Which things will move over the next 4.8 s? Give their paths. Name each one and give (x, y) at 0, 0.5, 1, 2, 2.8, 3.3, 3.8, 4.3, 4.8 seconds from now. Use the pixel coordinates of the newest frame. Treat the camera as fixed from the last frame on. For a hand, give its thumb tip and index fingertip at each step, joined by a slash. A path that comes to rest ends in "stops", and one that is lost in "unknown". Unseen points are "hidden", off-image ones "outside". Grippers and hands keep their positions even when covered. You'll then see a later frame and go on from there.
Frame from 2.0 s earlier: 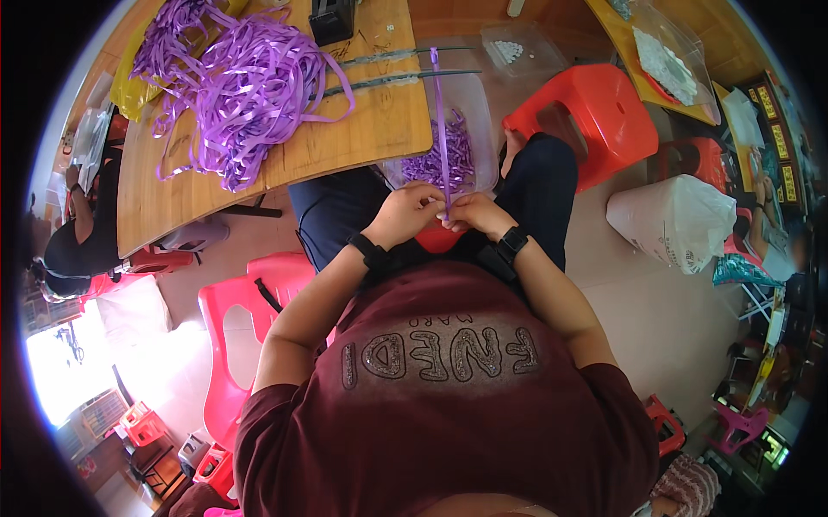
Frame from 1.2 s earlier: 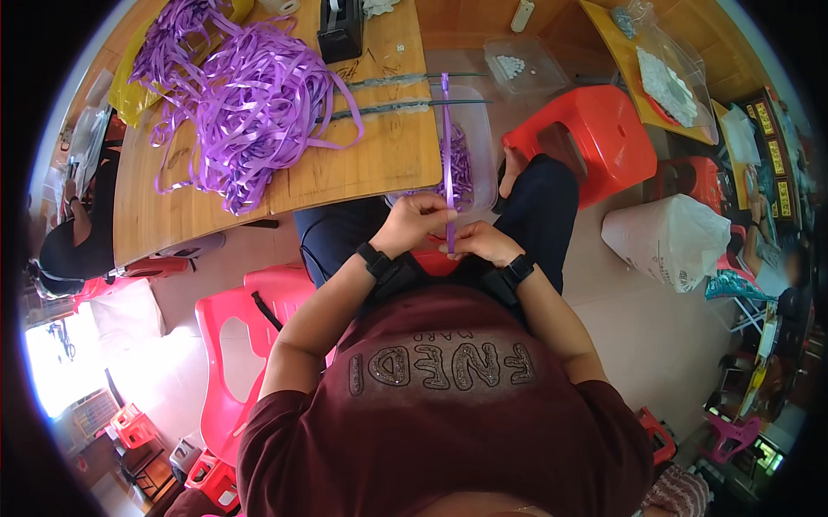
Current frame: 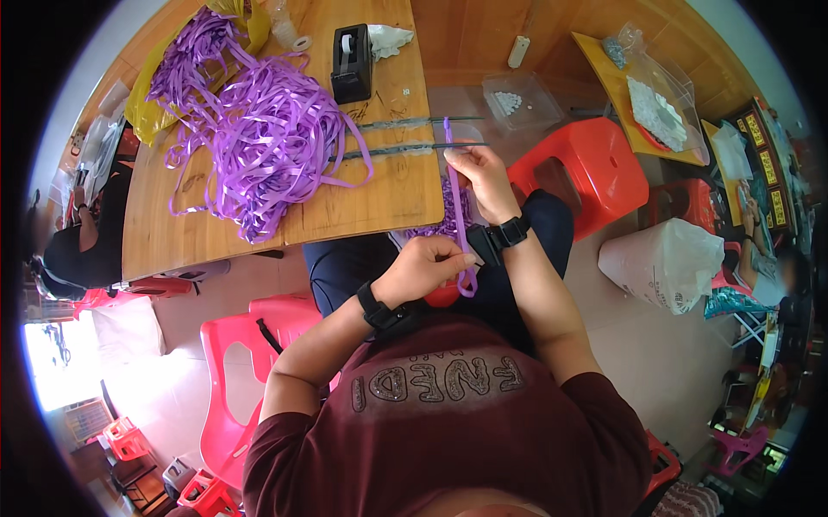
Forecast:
purple ribbon strip: (458, 213) (463, 222) (459, 206) (450, 139) (453, 173) (457, 177) (452, 120) (451, 129) (454, 138)
left hand: (471, 262)/(464, 268) (472, 308)/(470, 301) (465, 284)/(466, 269) (445, 119)/(441, 120) (443, 120)/(437, 121) (444, 119)/(438, 120) (431, 98)/(428, 103) (440, 100)/(438, 104) (448, 118)/(440, 123)
right hand: (451, 153)/(448, 148) (449, 158)/(447, 167) (468, 188)/(446, 177) (454, 123)/(459, 128) (447, 229)/(454, 228) (457, 240)/(448, 225) (443, 96)/(439, 84) (442, 105)/(437, 101) (453, 144)/(442, 131)

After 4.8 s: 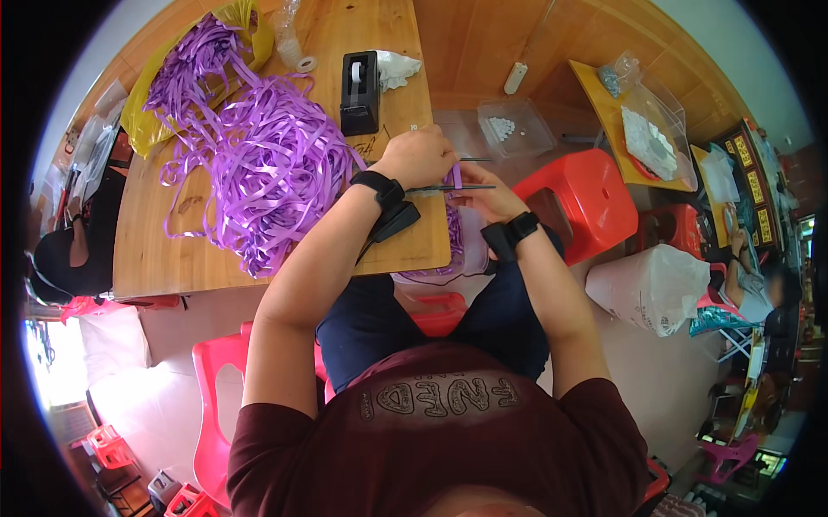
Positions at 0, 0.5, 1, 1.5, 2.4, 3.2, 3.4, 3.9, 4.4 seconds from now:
small piece of clear tape: hidden hidden hidden hidden (405, 122) (454, 169) hidden hidden hidden
left hand: (453, 156)/(443, 159) (449, 167)/(434, 180) (459, 185)/(456, 200) (458, 197)/(465, 206) (464, 194)/(461, 206) (459, 197)/(454, 205) stops
right hand: (456, 182)/(444, 166) (453, 192)/(448, 199) (455, 174)/(454, 190) (354, 88)/(363, 93) (408, 121)/(417, 131) (464, 173)/(481, 165) (466, 174)/(467, 163) (481, 168)/(451, 166) (471, 173)/(461, 178)

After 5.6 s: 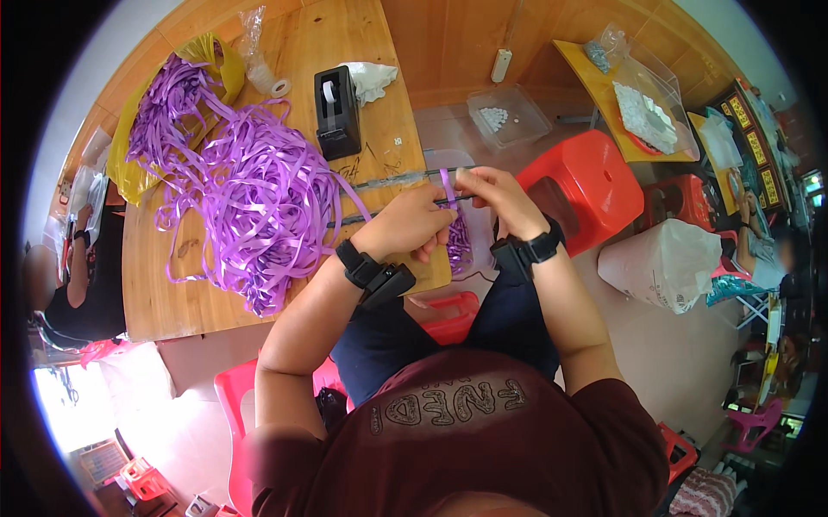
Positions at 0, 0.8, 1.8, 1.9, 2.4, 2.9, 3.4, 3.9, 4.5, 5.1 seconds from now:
left hand: (453, 217)/(453, 207) (448, 194)/(445, 214) (441, 182)/(441, 203) (442, 184)/(440, 204) (449, 191)/(444, 212) (442, 193)/(441, 213) (442, 192)/(441, 212) (444, 191)/(442, 213) (293, 205)/(294, 191) (259, 201)/(254, 199)
right hand: (463, 171)/(453, 189) (471, 159)/(440, 182) (450, 173)/(449, 180) (456, 173)/(455, 180) (442, 193)/(428, 203) (456, 172)/(443, 182) (444, 182)/(432, 187) (449, 175)/(430, 181) (458, 176)/(444, 176) (482, 186)/(477, 180)

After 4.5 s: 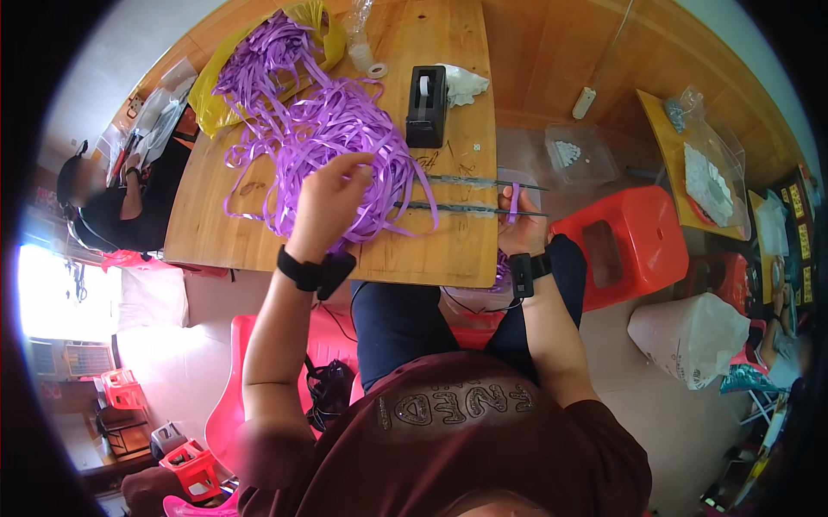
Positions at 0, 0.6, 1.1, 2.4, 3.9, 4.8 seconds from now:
purple ribbon strip: hidden hidden (465, 203) (531, 240) (508, 217) (499, 231)
left hand: (369, 176)/(373, 164) (338, 164)/(333, 161) (431, 209)/(435, 216) (547, 213)/(540, 214) (508, 198)/(518, 179) (492, 275)/(487, 279)
right hand: (523, 194)/(511, 191) (542, 211)/(539, 205) (529, 231)/(540, 197) (556, 226)/(544, 204) (498, 241)/(496, 249) (481, 288)/(476, 294)

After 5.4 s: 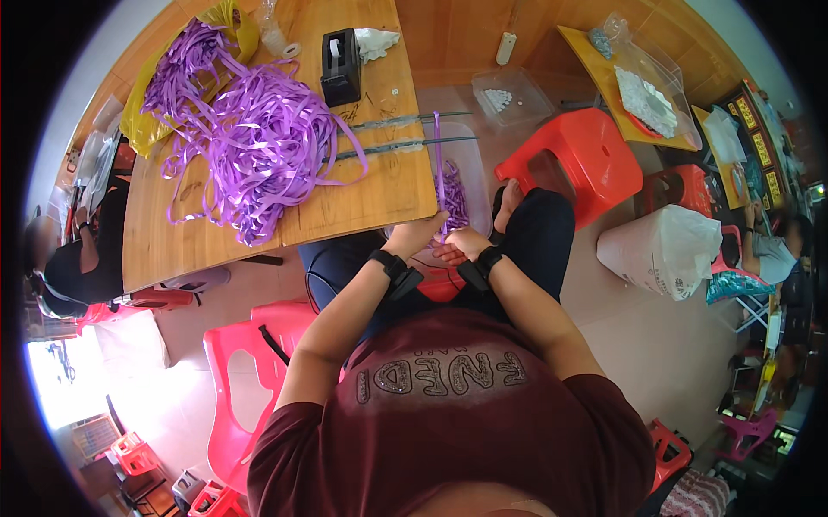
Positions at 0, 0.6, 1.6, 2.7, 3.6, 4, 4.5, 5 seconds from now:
purple ribbon strip: (439, 174) (436, 188) (439, 170) (442, 190) (448, 204) (450, 200) (445, 195) (442, 175)
left hand: (444, 217)/(439, 216) (431, 240)/(432, 235) (452, 220)/(444, 219) (456, 271)/(451, 268) (471, 292)/(467, 305) (466, 284)/(466, 299) (456, 221)/(448, 226) (455, 210)/(447, 211)
right hand: (435, 235)/(434, 245) (437, 259)/(437, 264) (454, 187)/(449, 177) (443, 187)/(436, 186) (444, 186)/(439, 193) (468, 260)/(453, 257) (457, 281)/(450, 279) (456, 195)/(454, 185)

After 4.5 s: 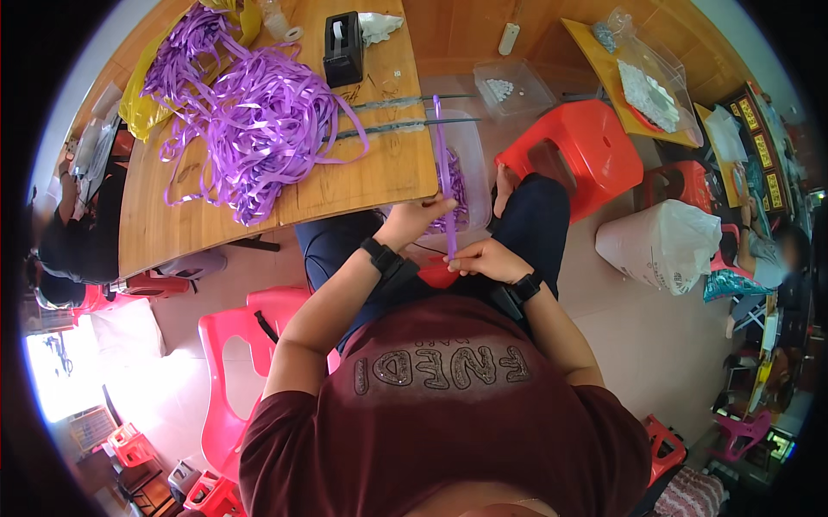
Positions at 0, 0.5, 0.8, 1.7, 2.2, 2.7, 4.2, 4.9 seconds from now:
purple ribbon strip: (445, 178) (442, 157) (444, 162) (448, 175) (456, 181) (457, 60) (439, 105) (446, 128)
left hand: (455, 204)/(448, 209) (454, 193)/(446, 194) (453, 190)/(443, 193) (456, 208)/(458, 223) (480, 288)/(481, 276) (430, 71)/(415, 33) (436, 99)/(430, 104) unknown
right hand: (455, 265)/(449, 263) (456, 177)/(454, 167) (442, 138)/(437, 136) (443, 140)/(438, 146) (452, 135)/(450, 137) (447, 70)/(452, 64) (430, 116)/(428, 104) (443, 160)/(442, 158)

